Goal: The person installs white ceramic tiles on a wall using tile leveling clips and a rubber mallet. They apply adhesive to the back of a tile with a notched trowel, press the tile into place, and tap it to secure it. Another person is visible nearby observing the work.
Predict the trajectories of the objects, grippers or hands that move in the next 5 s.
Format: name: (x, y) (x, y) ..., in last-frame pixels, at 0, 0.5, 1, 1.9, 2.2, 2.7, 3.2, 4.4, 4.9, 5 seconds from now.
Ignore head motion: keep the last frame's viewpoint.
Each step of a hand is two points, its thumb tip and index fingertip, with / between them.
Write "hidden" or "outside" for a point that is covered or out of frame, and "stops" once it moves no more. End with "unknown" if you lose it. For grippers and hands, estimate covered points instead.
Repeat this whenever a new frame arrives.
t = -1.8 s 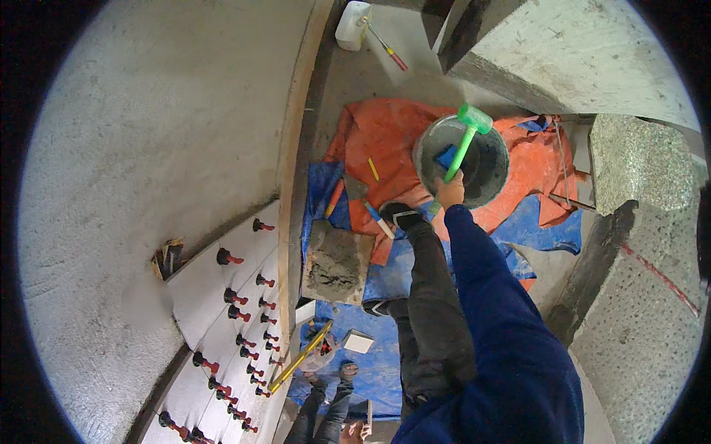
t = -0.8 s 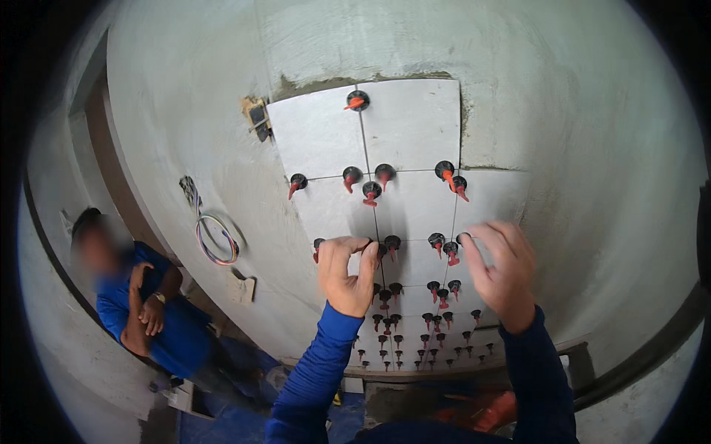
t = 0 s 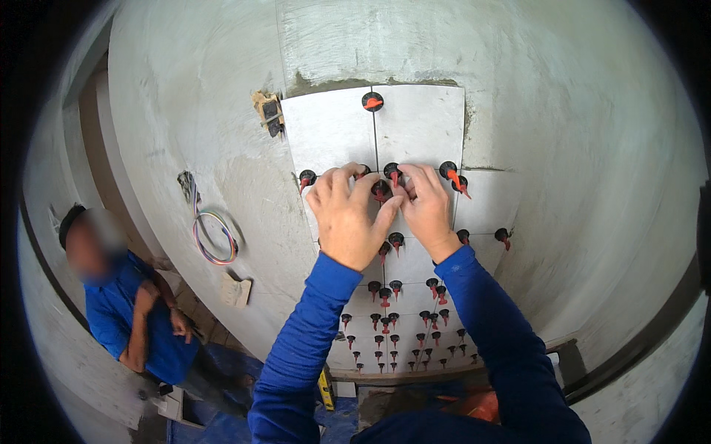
left hand: (391, 200)/(375, 181) (396, 175)/(382, 179) (389, 177)/(380, 181) (390, 176)/(381, 179) (394, 176)/(382, 182) (351, 242)/(342, 244) (399, 176)/(383, 182) (423, 210)/(415, 202) (456, 174)/(439, 188) (451, 174)/(437, 190)
right hand: (399, 186)/(402, 166) (398, 183)/(398, 167) (393, 182)/(396, 170) (391, 176)/(397, 180) (392, 176)/(398, 178) (393, 179)/(404, 172) (400, 181)/(402, 176) (462, 196)/(462, 190) (455, 175)/(449, 165) (454, 174)/(450, 167)

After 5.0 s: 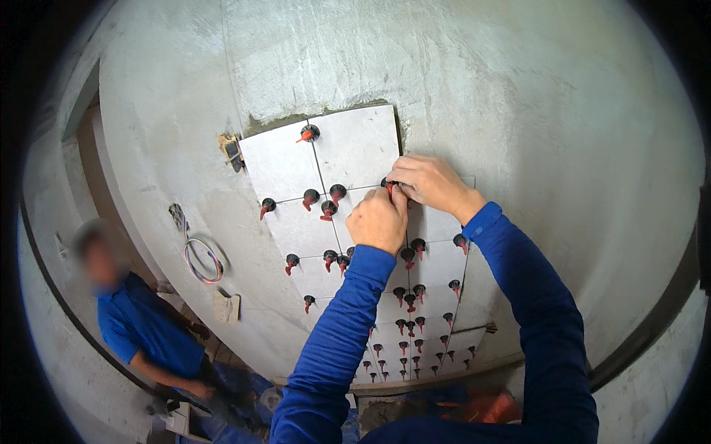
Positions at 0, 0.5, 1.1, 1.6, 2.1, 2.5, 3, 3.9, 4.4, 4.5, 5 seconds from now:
left hand: (395, 188)/(386, 203) (391, 187)/(386, 205) (390, 187)/(388, 206) (380, 224)/(366, 247) (362, 260)/(353, 277) (340, 288)/(335, 302) (292, 172)/(279, 172) (318, 138)/(306, 132) (326, 138)/(313, 132) stops
right hand: (400, 187)/(395, 180) (394, 188)/(396, 183) (394, 188)/(398, 184) (424, 173)/(419, 167) (416, 186)/(410, 180) (458, 156)/(463, 124) (376, 143)/(384, 130) (317, 138)/(315, 135) (318, 138)/(312, 134) (318, 137)/(312, 133) (322, 137)/(319, 132)

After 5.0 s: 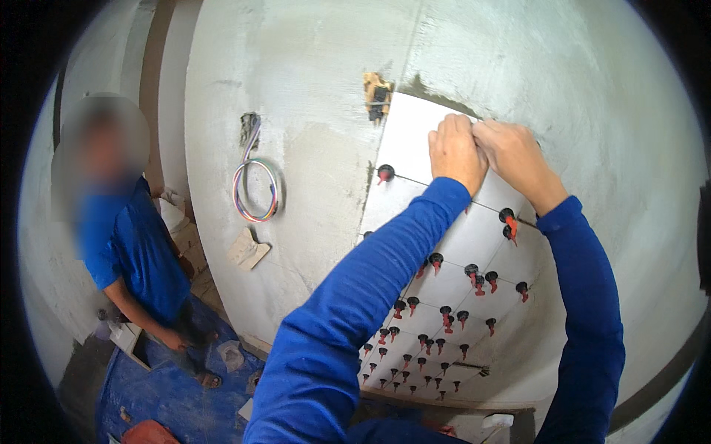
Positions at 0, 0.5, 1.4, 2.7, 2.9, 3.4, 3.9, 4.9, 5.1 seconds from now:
left hand: (473, 142)/(468, 131) (360, 302)/(356, 295) (363, 166)/(361, 165) (383, 143)/(380, 146) (387, 143)/(382, 145) (393, 136)/(385, 143) (229, 184)/(242, 172) (267, 291)/(263, 301) (298, 190)/(296, 199)
right hand: (479, 142)/(479, 136) (530, 178)/(533, 174) (390, 391)/(394, 395) (398, 390)/(403, 392) (453, 306)/(459, 305) (424, 103)/(428, 98) (443, 417)/(440, 423) outside outside

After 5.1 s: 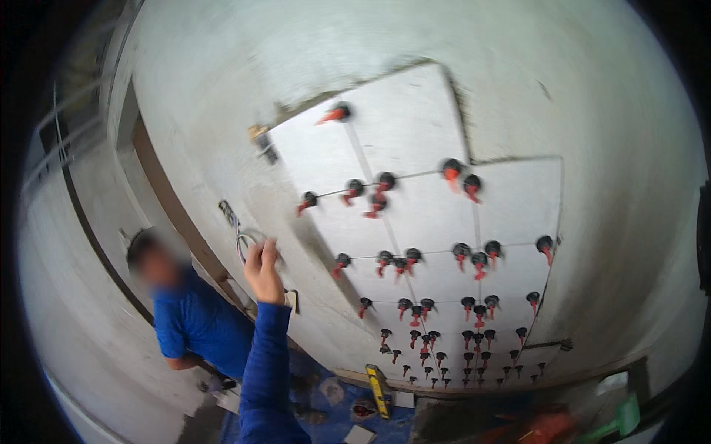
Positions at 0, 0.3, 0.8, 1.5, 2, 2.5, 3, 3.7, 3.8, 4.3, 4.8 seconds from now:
green rubber mallet: (615, 425) (666, 261) (307, 124) (335, 106) (322, 105) (399, 166) (620, 313) (529, 268) (474, 267) (264, 188) (291, 170)
left hand: (269, 246)/(274, 252) (297, 169)/(299, 170) (320, 162)/(317, 162) (321, 164)/(315, 163) (320, 162)/(313, 162) (316, 168)/(311, 165) (294, 174)/(291, 174) (297, 176)/(299, 175) (306, 175)/(304, 174) (317, 177)/(313, 174) (320, 170)/(312, 173)
right hand: (576, 437)/(581, 439) (600, 357)/(624, 329) (336, 162)/(276, 129) (349, 140)/(290, 122) (330, 141)/(275, 123) (440, 261)/(408, 192) (579, 360)/(594, 339) (493, 351)/(511, 304) (443, 348)/(473, 290) (321, 250)/(303, 207) (335, 234)/(326, 189)

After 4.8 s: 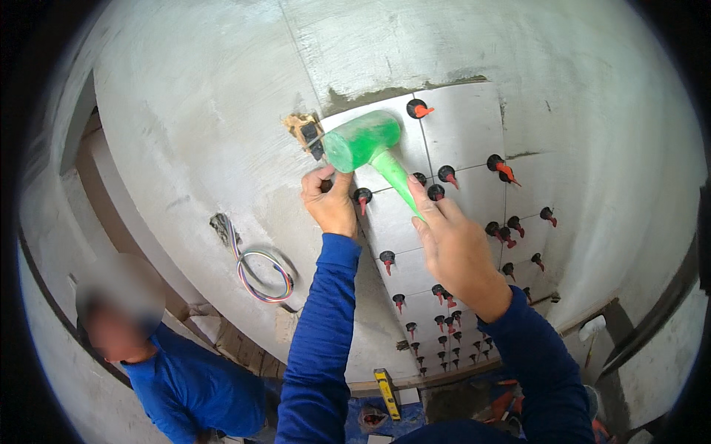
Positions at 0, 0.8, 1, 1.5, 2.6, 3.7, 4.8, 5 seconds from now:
green rubber mallet: (381, 160) (385, 162) (391, 159) (356, 168) (538, 218) (608, 251) (542, 308) (495, 349)
left hand: (344, 170)/(334, 173) (349, 170)/(340, 169) (344, 172)/(338, 166) (334, 173)/(333, 167) (335, 174)/(326, 168) (315, 199)/(317, 194) (383, 372)/(384, 376) (353, 277)/(351, 278)
right hand: (419, 225)/(413, 180) (424, 227)/(417, 183) (427, 220)/(424, 175) (410, 231)/(397, 185) (543, 270)/(547, 231) (594, 295)/(599, 269) (527, 329)/(530, 314) (507, 366)/(506, 350)

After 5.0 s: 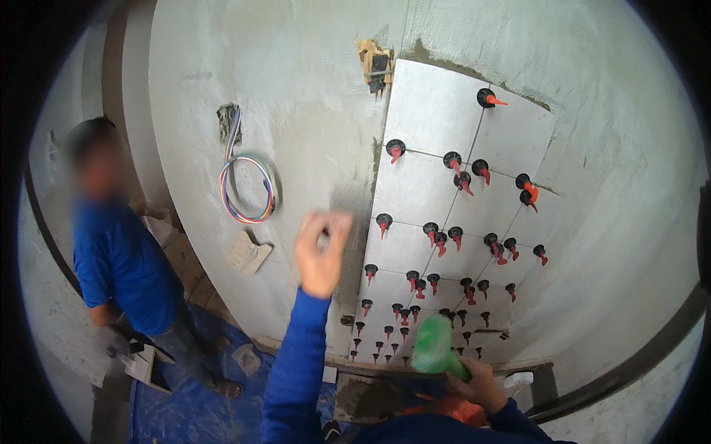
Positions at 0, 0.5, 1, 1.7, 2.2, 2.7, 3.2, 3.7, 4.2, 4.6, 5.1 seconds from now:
green rubber mallet: (444, 356) (436, 385) (447, 351) (464, 127) (460, 124) (418, 293) (444, 394) (485, 434) (478, 423) (485, 422) (470, 440)
left hand: (342, 227)/(339, 227) (382, 122)/(377, 122) (393, 124)/(381, 123) (411, 124)/(389, 123) (411, 123)/(388, 123) (391, 119)/(377, 120) (373, 114)/(366, 113) (361, 116)/(355, 113) (332, 159)/(335, 158) (362, 249)/(356, 241) (325, 363)/(320, 366)
right hand: (451, 378)/(454, 362) (445, 408)/(452, 395) (440, 372)/(448, 359) (455, 175)/(481, 143) (451, 172)/(476, 142) (422, 324)/(437, 290) (453, 411)/(454, 400) (473, 432)/(476, 431) (477, 435)/(481, 435) (487, 433)/(492, 434) outside

